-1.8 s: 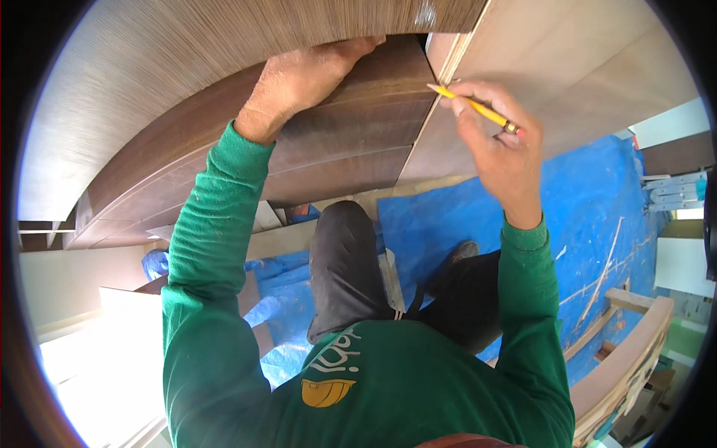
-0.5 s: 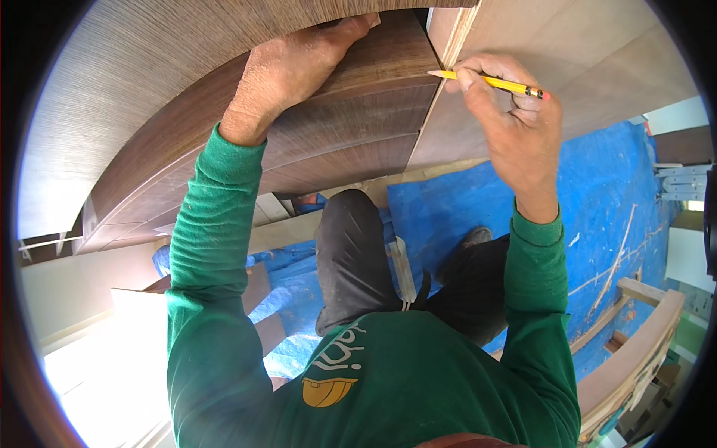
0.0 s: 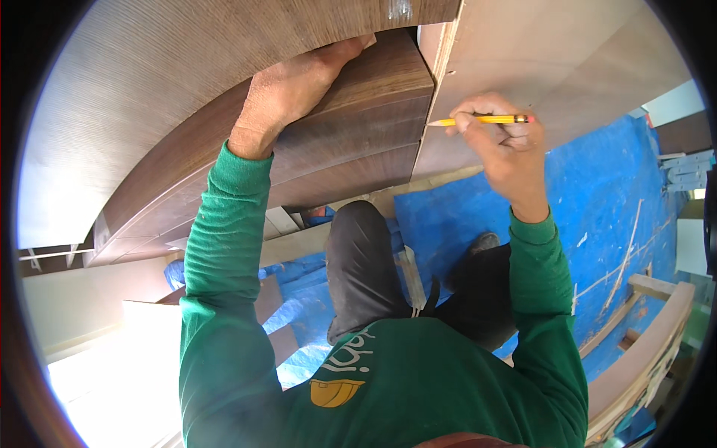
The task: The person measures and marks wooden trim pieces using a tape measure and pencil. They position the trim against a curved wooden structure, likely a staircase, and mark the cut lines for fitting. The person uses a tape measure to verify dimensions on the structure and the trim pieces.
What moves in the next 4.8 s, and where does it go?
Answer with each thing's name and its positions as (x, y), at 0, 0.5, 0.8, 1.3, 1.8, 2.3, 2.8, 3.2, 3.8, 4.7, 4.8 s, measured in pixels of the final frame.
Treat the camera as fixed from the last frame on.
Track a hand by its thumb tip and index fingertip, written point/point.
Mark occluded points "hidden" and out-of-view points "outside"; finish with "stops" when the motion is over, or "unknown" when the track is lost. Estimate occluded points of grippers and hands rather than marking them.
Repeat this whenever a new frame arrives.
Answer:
yellow pencil: (482, 120) (493, 129) (485, 126) (487, 135) (448, 130) (445, 127) (460, 120) (440, 99) (472, 112) (479, 142) (481, 148)
small pale wood block: (370, 41) (414, 54) (411, 56) (421, 58) (421, 59) (424, 65) (426, 66) (432, 64) (431, 66) (367, 54) (365, 59)
left hand: (361, 58)/(367, 37) (416, 82)/(402, 31) (407, 80)/(399, 36) (418, 75)/(415, 42) (415, 83)/(424, 68) (429, 58)/(423, 43) (422, 56)/(424, 38) (440, 58)/(423, 43) (427, 64)/(420, 45) (354, 66)/(372, 47) (352, 78)/(356, 56)
right hand: (461, 120)/(455, 119) (476, 133)/(473, 132) (468, 132)/(468, 132) (463, 127)/(464, 117) (430, 122)/(435, 106) (425, 116)/(430, 101) (436, 112)/(440, 95) (433, 106)/(436, 89) (446, 111)/(449, 94) (460, 136)/(463, 124) (461, 141)/(462, 126)

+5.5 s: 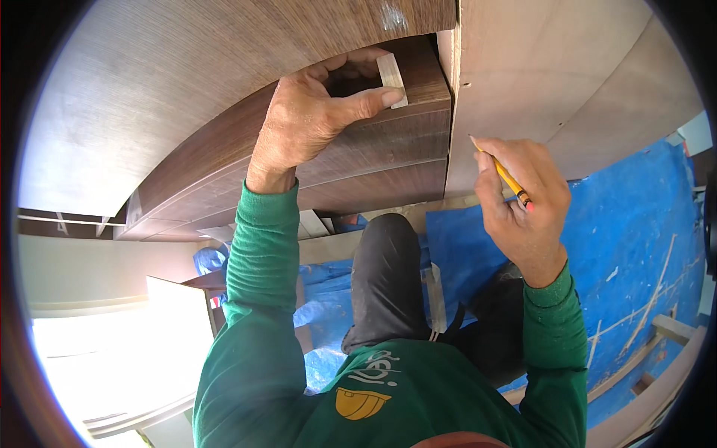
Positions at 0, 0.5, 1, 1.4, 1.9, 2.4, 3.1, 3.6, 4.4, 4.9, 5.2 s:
yellow pencil: (503, 174) (504, 165) (502, 155) (475, 122) (478, 110) (502, 119) (502, 127) (484, 116) (464, 114) (467, 114) (531, 141)
left hand: (398, 104)/(382, 61) (400, 106)/(384, 62) (399, 110)/(385, 64) (397, 112)/(385, 65) (395, 108)/(390, 68) (410, 95)/(403, 63) (406, 92)/(402, 69) (395, 101)/(381, 62) (397, 106)/(385, 63) (398, 104)/(385, 64) (398, 96)/(383, 58)
right hand: (484, 159)/(485, 144) (484, 156)/(483, 137) (480, 144)/(478, 126) (446, 117)/(446, 100) (450, 106)/(447, 90) (479, 110)/(476, 90) (479, 117)/(474, 96) (450, 110)/(449, 94) (431, 113)/(433, 98) (437, 116)/(436, 106) (499, 136)/(493, 124)

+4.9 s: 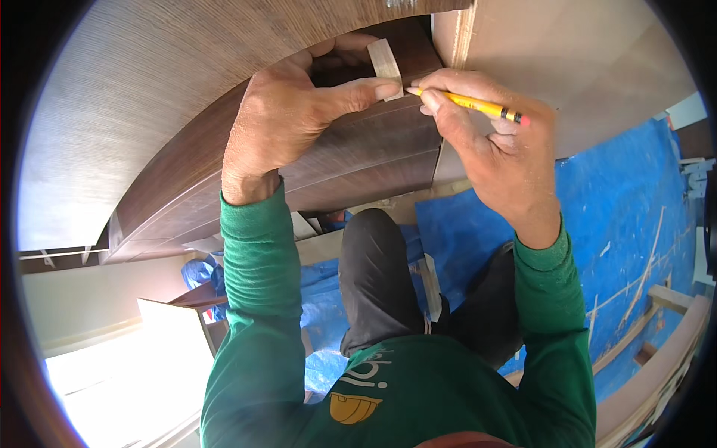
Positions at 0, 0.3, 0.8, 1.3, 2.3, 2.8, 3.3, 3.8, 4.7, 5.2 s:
yellow pencil: (467, 103) (537, 130) (539, 147) (512, 176) (479, 126) (468, 105) (478, 106) (487, 133) (515, 148) (511, 163)
small pale wood block: (385, 68) (381, 64) (436, 59) (437, 58) (439, 54) (439, 54) (450, 52) (440, 55) (402, 47) (402, 63)
left hand: (387, 96)/(368, 52) (387, 86)/(366, 45) (445, 76)/(422, 49) (443, 70)/(420, 43) (425, 74)/(450, 65) (441, 71)/(448, 59) (437, 76)/(456, 67) (421, 78)/(444, 70) (413, 65)/(395, 31) (409, 84)/(388, 47)
right hand: (434, 107)/(432, 96) (503, 126)/(494, 113) (514, 141)/(508, 130) (489, 163)/(486, 143) (454, 119)/(452, 94) (458, 113)/(457, 87) (462, 114)/(463, 90) (459, 120)/(458, 97) (495, 141)/(498, 138) (489, 157)/(497, 157)

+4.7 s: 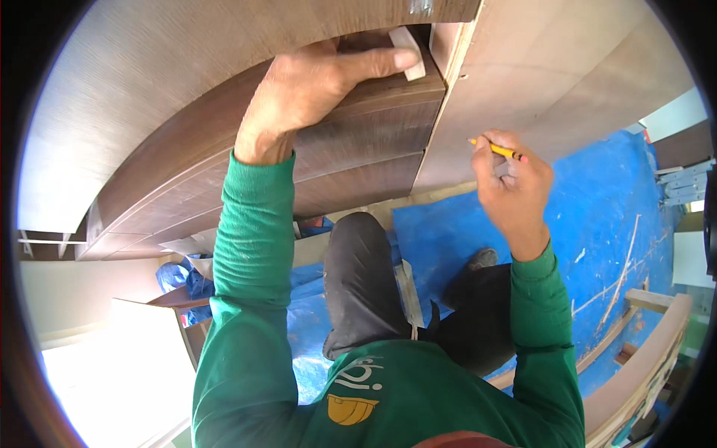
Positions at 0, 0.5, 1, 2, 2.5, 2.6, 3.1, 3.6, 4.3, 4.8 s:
yellow pencil: (499, 150) (495, 163) (410, 246) hidden hidden hidden hidden hidden (639, 393) hidden
small pale wood block: (408, 53) (404, 67) (469, 207) (509, 440) hidden hidden hidden (640, 390) (639, 386) hidden
left hand: (418, 68)/(401, 38) (410, 86)/(392, 53) (295, 71)/(298, 56) (473, 433)/(491, 400) (509, 394)/(499, 344) (415, 408)/(389, 378) (518, 397)/(500, 392) (634, 205)/(628, 210) (666, 229)/(655, 225) (684, 281)/(674, 274)
right hand: (481, 143)/(484, 140) (475, 157)/(482, 157) (419, 274)/(422, 264) (522, 443)/(490, 442) (572, 416)/(564, 412) (560, 424)/(555, 421) (598, 385)/(593, 389) (643, 387)/(636, 394) (643, 386)/(639, 393) (662, 368)/(659, 373)

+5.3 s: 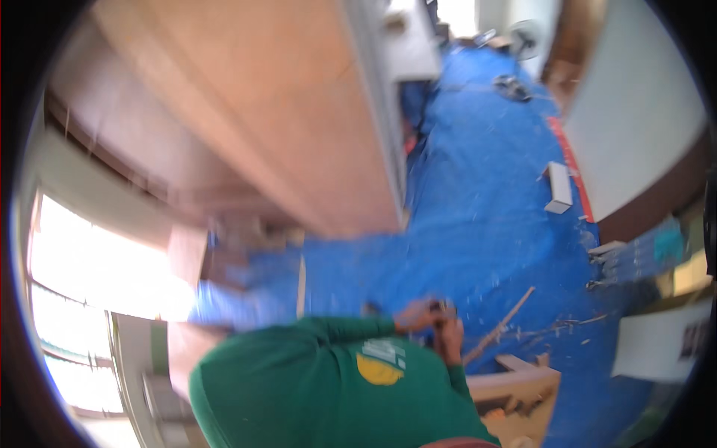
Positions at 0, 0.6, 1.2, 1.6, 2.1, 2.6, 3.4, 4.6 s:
yellow pencil: hidden hidden (289, 281) (267, 274) (258, 270) (251, 264) (275, 207) (277, 206)
yellow and black tape measure: (439, 309) (308, 280) (271, 285) (245, 283) (233, 264) (207, 253) (233, 196) (233, 195)
left hand: (443, 315)/(440, 303) (335, 285)/(338, 279) (278, 290)/(283, 292) (266, 290)/(274, 287) (250, 282)/(257, 272) (225, 276)/(230, 272) (246, 201)/(245, 196) (247, 198)/(246, 194)
right hand: (438, 321)/(440, 312) (353, 288)/(351, 275) (292, 296)/(296, 287) (261, 281)/(268, 283) (250, 276)/(254, 282) (244, 265)/(247, 271) (273, 200)/(274, 200) (275, 198)/(277, 199)

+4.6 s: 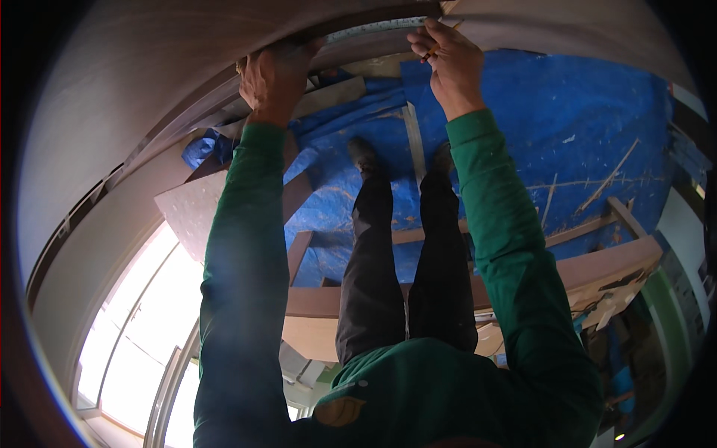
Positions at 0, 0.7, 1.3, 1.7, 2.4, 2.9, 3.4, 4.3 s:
yellow and black tape measure: (280, 58) (282, 54) (284, 53) (285, 51) (285, 51) (284, 52) (278, 65) (523, 210)
left hand: (322, 43)/(301, 35) (326, 40)/(297, 28) (322, 36)/(293, 27) (327, 38)/(296, 29) (323, 37)/(298, 28) (320, 39)/(303, 36) (292, 64)/(288, 55) (521, 199)/(489, 183)
right hand: (431, 24)/(425, 23) (430, 20)/(425, 23) (426, 19)/(422, 25) (427, 21)/(422, 25) (427, 21)/(423, 23) (427, 21)/(423, 26) (414, 41)/(403, 48) (550, 265)/(536, 259)

